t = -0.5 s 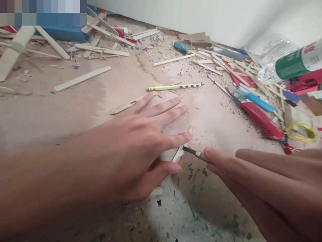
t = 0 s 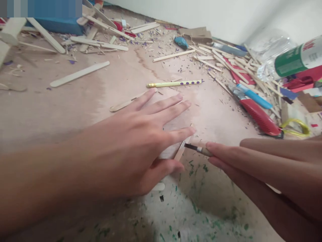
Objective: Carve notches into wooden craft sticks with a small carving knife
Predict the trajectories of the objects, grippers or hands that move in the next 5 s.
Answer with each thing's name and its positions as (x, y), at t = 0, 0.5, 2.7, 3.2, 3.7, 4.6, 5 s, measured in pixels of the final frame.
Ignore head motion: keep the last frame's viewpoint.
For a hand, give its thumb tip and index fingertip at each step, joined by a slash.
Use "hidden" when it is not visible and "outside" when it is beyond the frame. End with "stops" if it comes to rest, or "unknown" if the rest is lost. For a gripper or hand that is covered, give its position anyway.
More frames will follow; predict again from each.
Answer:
left hand: (181, 159)/(194, 132) (185, 162)/(192, 133) (186, 161)/(186, 131) (186, 161)/(182, 135) (184, 159)/(188, 131) (186, 165)/(192, 128) (184, 163)/(192, 129)

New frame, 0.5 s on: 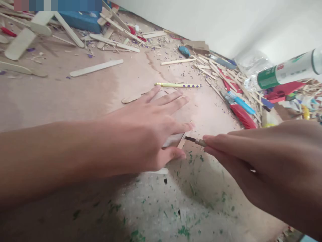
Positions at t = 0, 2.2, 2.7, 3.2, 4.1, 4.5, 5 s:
left hand: (184, 154)/(190, 129) (185, 153)/(185, 129) (185, 153)/(181, 132) (183, 152)/(186, 128) (186, 155)/(190, 126) (184, 154)/(190, 127) (184, 154)/(176, 135)

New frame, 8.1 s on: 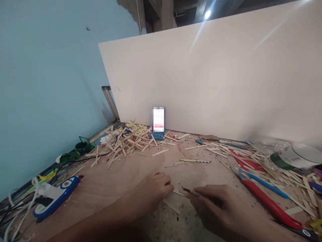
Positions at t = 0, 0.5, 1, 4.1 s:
small carving knife: (193, 193) (178, 180) (195, 162) (216, 198)
narrow wooden craft stick with a marked notch: (178, 193) (173, 194) (189, 194) (179, 187)
left hand: (168, 204)/(169, 193) (163, 202)/(163, 194) (175, 196)/(177, 192) (172, 171)/(168, 176)
right hand: (192, 193)/(195, 207) (179, 179)/(174, 182) (195, 162)/(190, 165) (221, 202)/(210, 199)

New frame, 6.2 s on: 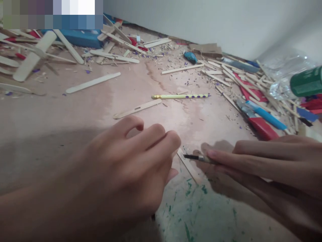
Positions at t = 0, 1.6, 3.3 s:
small carving knife: (205, 159) (204, 167) (212, 173)
narrow wooden craft stick with a marked notch: (187, 164) (179, 173) (184, 181)
left hand: (173, 163)/(159, 170) (187, 185)/(181, 146) (193, 192)/(180, 170)
right hand: (227, 170)/(200, 163) (213, 169)/(201, 175) (237, 185)/(208, 183)

